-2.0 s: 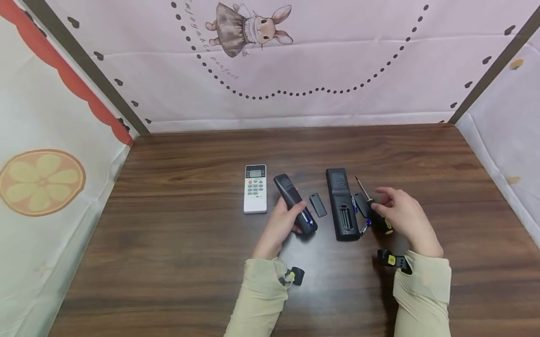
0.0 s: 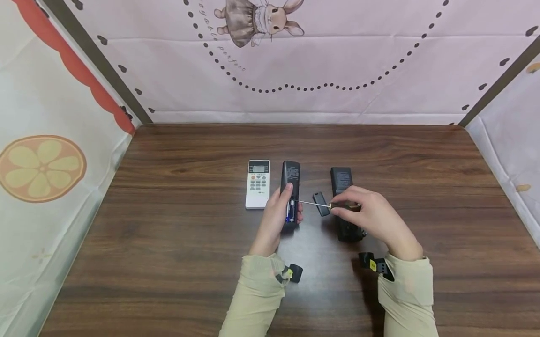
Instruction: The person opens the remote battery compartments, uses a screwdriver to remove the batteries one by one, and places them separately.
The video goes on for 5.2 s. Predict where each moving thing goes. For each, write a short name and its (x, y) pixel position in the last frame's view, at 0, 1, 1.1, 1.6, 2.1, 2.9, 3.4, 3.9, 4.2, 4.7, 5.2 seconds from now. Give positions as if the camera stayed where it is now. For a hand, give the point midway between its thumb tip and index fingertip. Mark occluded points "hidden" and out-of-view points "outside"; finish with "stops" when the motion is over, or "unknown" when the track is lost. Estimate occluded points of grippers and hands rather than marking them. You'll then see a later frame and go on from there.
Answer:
small black remote: (290, 193) (297, 194) (298, 195) (296, 194) (295, 193) (293, 193) (293, 192) (289, 193) (286, 192) (280, 190) (263, 186)
black and yellow screwdriver: (339, 206) (343, 211) (344, 211) (344, 208) (343, 209) (343, 209) (343, 207) (338, 211) (334, 216) (321, 218) (309, 223)
blue and silver battery: (292, 210) hidden hidden hidden hidden hidden hidden (292, 209) (289, 207) (280, 201) (271, 195)
blue and silver battery: (288, 211) hidden hidden hidden hidden hidden hidden (286, 212) (284, 212) (283, 211) (274, 204)
left hand: (283, 186) (296, 197) (298, 197) (298, 194) (299, 194) (297, 193) (296, 191) (285, 184) (283, 183) (280, 184) (263, 183)
right hand: (320, 207) (322, 213) (323, 214) (323, 211) (323, 211) (323, 211) (324, 208) (318, 211) (312, 218) (301, 220) (289, 221)

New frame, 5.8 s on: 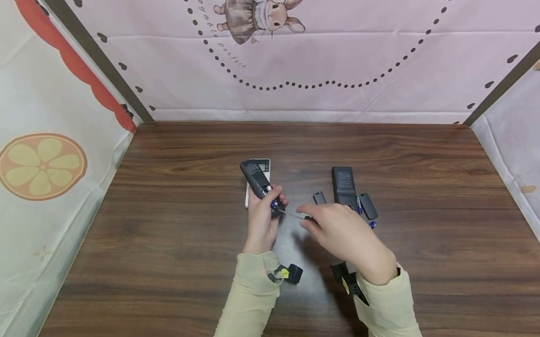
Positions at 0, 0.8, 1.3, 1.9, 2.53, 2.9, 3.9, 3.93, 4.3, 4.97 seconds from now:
small black remote: (262, 186) (264, 189) (281, 189) (299, 187) (308, 185) (310, 185) (305, 188) (305, 188) (300, 190) (293, 198)
black and yellow screwdriver: (310, 219) (329, 204) (351, 199) (356, 196) stops
blue and silver battery: (270, 193) (271, 193) (289, 198) hidden hidden hidden hidden hidden (311, 201) (311, 201)
blue and silver battery: (273, 200) (272, 199) (289, 206) hidden hidden hidden (314, 215) stops
left hand: (261, 181) (260, 180) (272, 185) (287, 183) (298, 184) (299, 185) (296, 183) (295, 183) (293, 184) (284, 187)
right hand: (288, 216) (307, 202) (326, 194) (332, 193) stops

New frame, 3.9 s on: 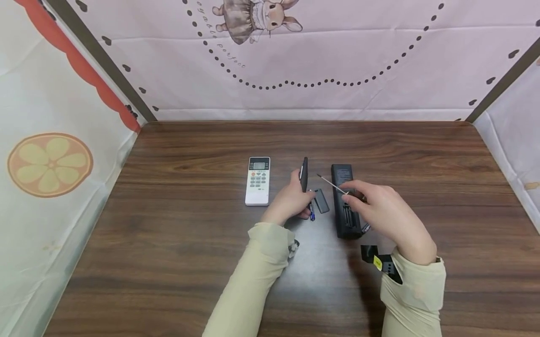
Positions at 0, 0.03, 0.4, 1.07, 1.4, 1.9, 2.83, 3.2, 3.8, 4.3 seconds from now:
small black remote: (304, 185) (303, 185) (294, 185) (284, 190) (285, 191) (290, 197) (291, 199) (291, 199) (283, 205) (283, 205)
black and yellow screwdriver: (354, 196) (353, 195) (349, 191) (343, 188) (346, 188) (366, 194) (375, 208) (374, 211) (372, 212) (368, 212)
left hand: (295, 181) (294, 181) (292, 182) (283, 185) (284, 188) (289, 194) (286, 193) (287, 193) (276, 176) (251, 182)
right hand: (330, 192) (330, 192) (331, 191) (331, 192) (334, 191) (355, 187) (363, 201) (362, 202) (362, 198) (354, 185)

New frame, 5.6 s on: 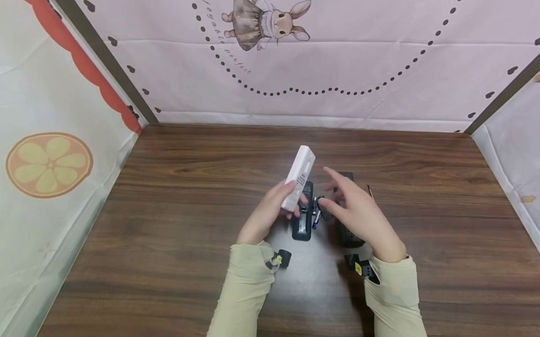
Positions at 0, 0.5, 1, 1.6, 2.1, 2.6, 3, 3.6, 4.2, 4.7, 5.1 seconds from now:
black and yellow screwdriver: (374, 200) (374, 200) (374, 200) (374, 200) (374, 200) (374, 200) (374, 200) (374, 200) (374, 200) (374, 200) (362, 215)
white remote: (298, 178) (298, 178) (307, 184) (298, 178) (273, 171) (259, 166) (265, 168) (268, 170) (268, 170) (272, 170) (273, 171)
white battery cover: hidden (295, 202) (300, 206) (294, 196) (290, 188) (282, 197) (282, 202) (280, 207) stops
left hand: (287, 184) (290, 185) (299, 190) (297, 188) (269, 173) (254, 168) (260, 170) (262, 170) (262, 172) (266, 172) (268, 173)
right hand: (310, 184) (293, 201) (295, 207) (292, 202) (287, 186) (279, 193) (278, 198) (276, 202) (294, 197) (342, 208) (369, 215)

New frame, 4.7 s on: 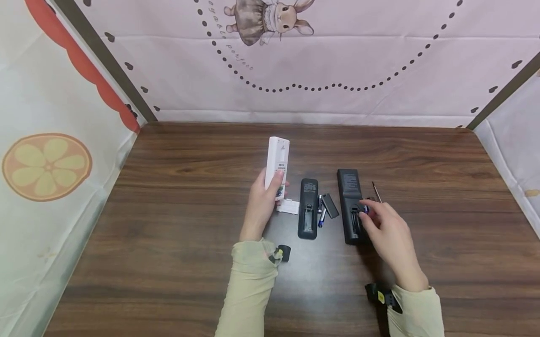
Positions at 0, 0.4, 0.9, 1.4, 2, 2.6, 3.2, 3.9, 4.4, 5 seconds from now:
black and yellow screwdriver: (378, 196) (385, 215) (385, 216) (358, 211) (329, 204) (322, 199) (321, 198) (326, 201) (331, 201) (331, 201)
white remote: (277, 168) (278, 169) (283, 170) (285, 169) (278, 167) (269, 161) (269, 159) (277, 163) (273, 163) (269, 163)
right hand: (348, 206) (375, 213) (374, 216) (350, 210) (316, 204) (308, 198) (306, 198) (310, 201) (314, 202) (314, 202)

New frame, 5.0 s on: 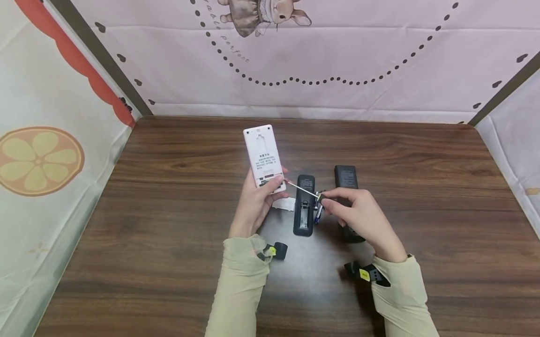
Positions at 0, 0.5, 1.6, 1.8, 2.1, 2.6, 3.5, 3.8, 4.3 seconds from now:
black and yellow screwdriver: (327, 198) (325, 197) (302, 209) (300, 211) (298, 213) (296, 210) (292, 211) (291, 212) (289, 215)
left hand: (266, 168) (260, 165) (249, 158) (252, 159) (253, 160) (243, 159) (246, 161) (246, 161) (244, 165)
right hand: (309, 200) (309, 197) (287, 207) (287, 210) (285, 210) (284, 210) (281, 211) stops

